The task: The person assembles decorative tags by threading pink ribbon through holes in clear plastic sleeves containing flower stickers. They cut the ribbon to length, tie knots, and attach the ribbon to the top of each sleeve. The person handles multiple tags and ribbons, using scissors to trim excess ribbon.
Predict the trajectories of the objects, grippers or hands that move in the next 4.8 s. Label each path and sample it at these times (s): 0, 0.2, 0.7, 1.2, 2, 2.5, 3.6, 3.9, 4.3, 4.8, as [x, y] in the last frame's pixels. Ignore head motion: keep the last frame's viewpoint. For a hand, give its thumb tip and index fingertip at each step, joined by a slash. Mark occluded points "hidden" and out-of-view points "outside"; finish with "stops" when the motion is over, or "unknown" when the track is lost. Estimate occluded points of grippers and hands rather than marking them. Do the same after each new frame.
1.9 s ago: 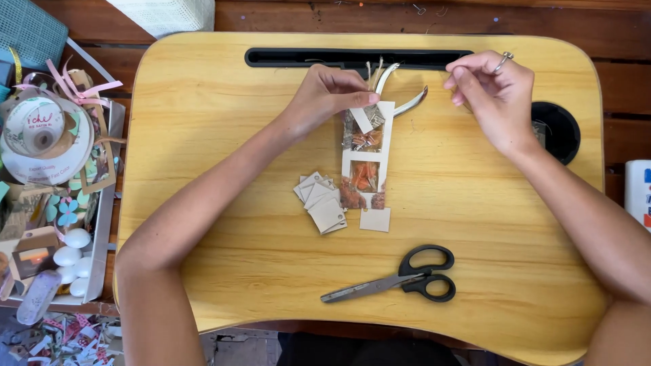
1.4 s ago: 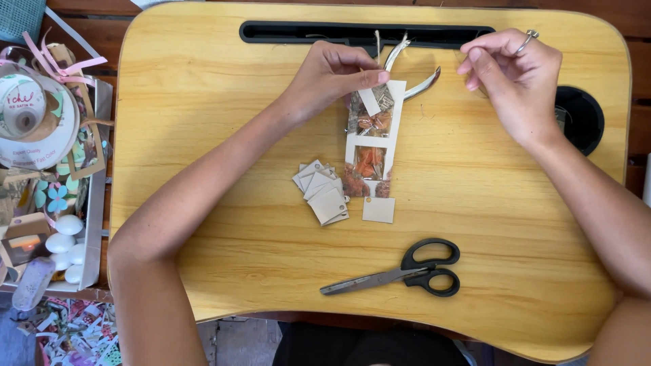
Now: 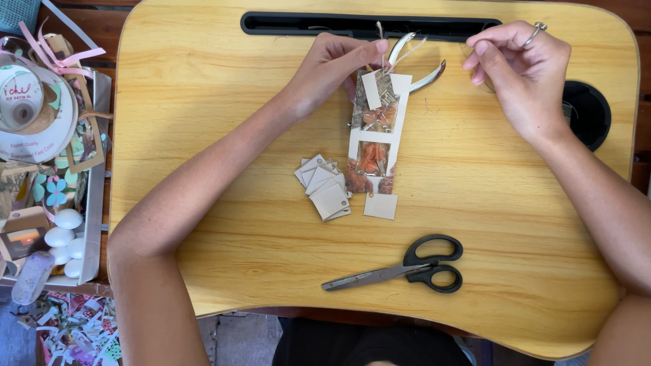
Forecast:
photo-print window bookmark with twine: [375, 136] [375, 136] [376, 137] [381, 138] [381, 145] [383, 146] [347, 58] [301, 106] [291, 95] [266, 112]
small square tag with patterned side: [377, 89] [378, 90] [380, 95] [386, 90] [403, 96] [469, 37] [376, 182] stops
black-handled scissors: [402, 270] [402, 270] [402, 270] [402, 270] [402, 270] [402, 270] [402, 270] [403, 269] [439, 267] [508, 116]
left hand: [384, 46]/[391, 74] [386, 47]/[391, 76] [394, 73]/[393, 76] [367, 82]/[406, 57] [389, 100]/[401, 67] [390, 101]/[402, 68] outside outside/[335, 1] outside/[375, 32] [377, 50]/[395, 17]
right hand: [478, 40]/[471, 45] [479, 39]/[471, 44] [477, 39]/[471, 44] [444, 88]/[443, 75] [407, 102]/[419, 95] [472, 43]/[480, 51] [407, 247]/[402, 208] [446, 288]/[428, 269] [473, 295]/[462, 261] [467, 191]/[443, 175]

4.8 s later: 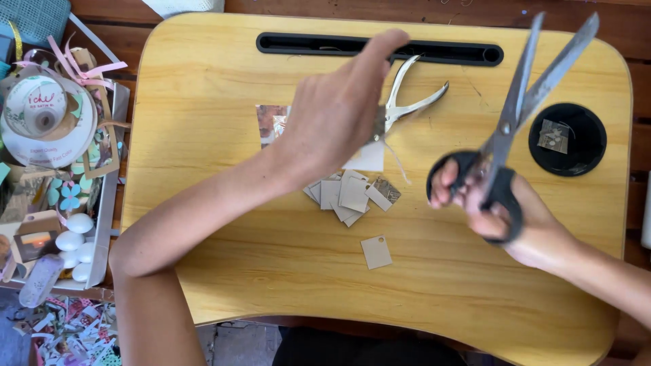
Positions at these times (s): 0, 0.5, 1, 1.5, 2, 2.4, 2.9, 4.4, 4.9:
photo-print window bookmark with twine: [277, 124] [367, 161] [336, 166] [344, 176] [350, 181] [358, 187] [406, 191] [310, 134] [310, 134]
black-handled scissors: [503, 132] [470, 89] [546, 170] [484, 211] [470, 207] [467, 202] [502, 152] [550, 178] [535, 182]
left hand: [382, 70]/[399, 41] [429, 116]/[421, 65] [397, 146]/[384, 143] [405, 153]/[388, 157] [409, 160]/[397, 162] [413, 167]/[411, 165] [429, 161]/[449, 125] [78, 115]/[35, 86] [87, 139]/[72, 111]
right hand: [465, 201]/[443, 186] [395, 146]/[416, 137] [550, 242]/[485, 182] [499, 277]/[459, 227] [479, 270]/[447, 223] [472, 261]/[445, 211] [464, 210]/[487, 149] [549, 202]/[565, 183] [537, 206]/[551, 182]

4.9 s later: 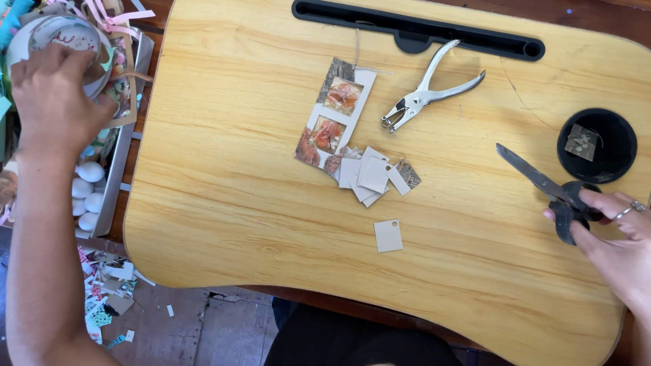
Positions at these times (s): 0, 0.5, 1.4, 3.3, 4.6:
black-handled scissors: [556, 192] [558, 191] [551, 196] [554, 188] [538, 185]
bunch of kraft window bookmarks with pink ribbons: [121, 81] [121, 81] [110, 78] [36, 63] [318, 145]
stacked white ribbon spools: [63, 49] [52, 45] [30, 38] stops

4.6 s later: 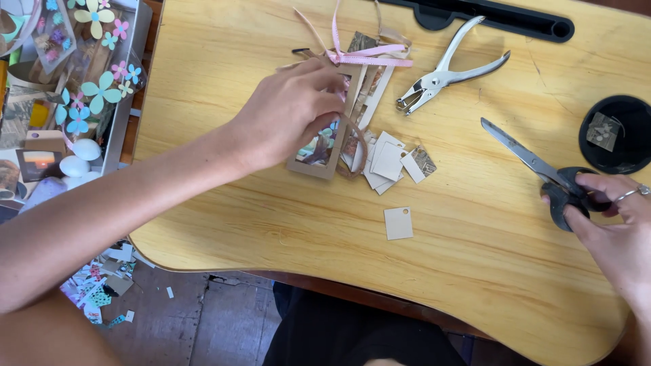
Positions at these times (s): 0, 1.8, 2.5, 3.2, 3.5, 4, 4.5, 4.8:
small square tag with patterned side: [418, 165] [418, 165] [418, 165] [418, 165] [418, 165] [418, 165] [418, 165] [425, 152]
black-handled scissors: [549, 174] [576, 156] [570, 152] [570, 154] [570, 155] [571, 164] [620, 164] [620, 164]
clear flower bookmark with pink ribbon: [92, 15] [92, 15] [88, 4] outside [325, 80] [374, 131] [479, 208] [489, 171]
left hand: [340, 115]/[336, 116] [88, 78]/[84, 63] [128, 23]/[79, 33] outside/[97, 15] [242, 78]/[244, 65] [289, 144]/[286, 129] [432, 303]/[455, 262] [407, 153]/[413, 134]
right hand: [561, 204]/[576, 180] [576, 192]/[603, 162] [572, 188]/[597, 156] [572, 191]/[595, 158] [582, 196]/[594, 161] [584, 188]/[599, 175] [495, 197]/[486, 183] [504, 163]/[503, 120]

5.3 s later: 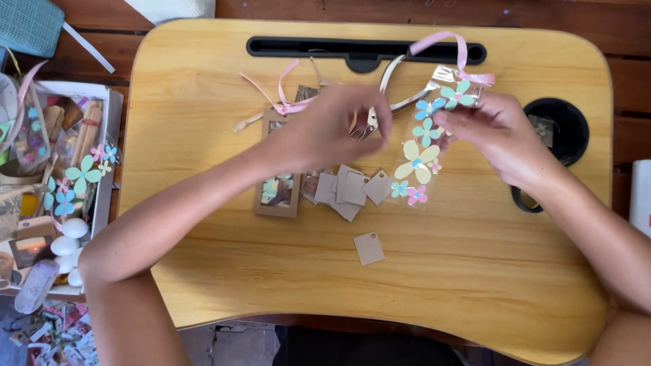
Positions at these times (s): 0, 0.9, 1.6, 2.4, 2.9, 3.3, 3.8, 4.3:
small square tag with patterned side: [377, 187] [381, 176] [436, 75] [435, 91] [436, 89] [430, 131] [423, 139] [410, 146]
clear flower bookmark with pink ribbon: [426, 137] [427, 138] [432, 127] [411, 127] [406, 134] [397, 157] [388, 163] [392, 163]
left hand: [382, 139]/[387, 140] [384, 185]/[390, 181] [440, 74]/[441, 36] [443, 94]/[430, 45] [443, 90]/[432, 49] [448, 126]/[461, 47] [427, 148]/[451, 80] [435, 133]/[438, 136]
right hand: [438, 121]/[432, 118] [432, 126]/[452, 45] [442, 119]/[443, 102] [457, 113]/[482, 104] [468, 94]/[473, 101] [444, 128]/[448, 96] [481, 89]/[492, 84] [481, 87]/[494, 79]

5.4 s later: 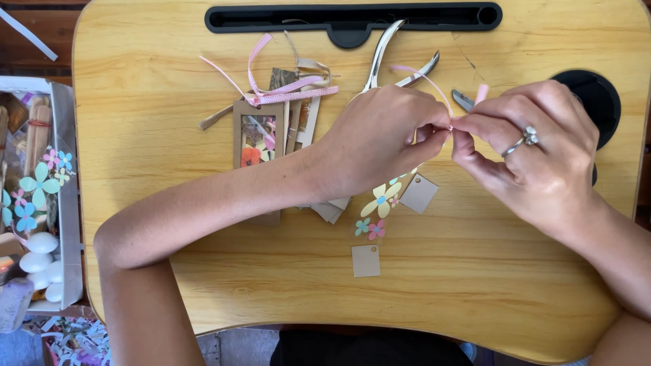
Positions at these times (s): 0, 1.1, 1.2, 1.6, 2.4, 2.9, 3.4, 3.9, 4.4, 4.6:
clear flower bookmark with pink ribbon: [388, 189] [370, 200] [369, 201] [373, 208] [381, 156] [389, 184] [422, 159] [424, 164] [418, 191] [415, 205]
left hand: [439, 128]/[434, 146] [437, 132]/[439, 144] [441, 136]/[438, 147] [460, 154]/[454, 164] [443, 107]/[449, 120] [460, 141]/[444, 159] [459, 65]/[441, 94] [458, 57]/[443, 78] [447, 18]/[439, 55] [470, 78]/[455, 93]
right hand: [466, 111]/[458, 119] [471, 113]/[469, 125] [467, 120]/[471, 129] [475, 138]/[477, 147] [475, 105]/[482, 92] [469, 106]/[464, 105] [509, 107]/[483, 118] [437, 157]/[435, 148] [424, 185]/[420, 176] [421, 178]/[407, 130]

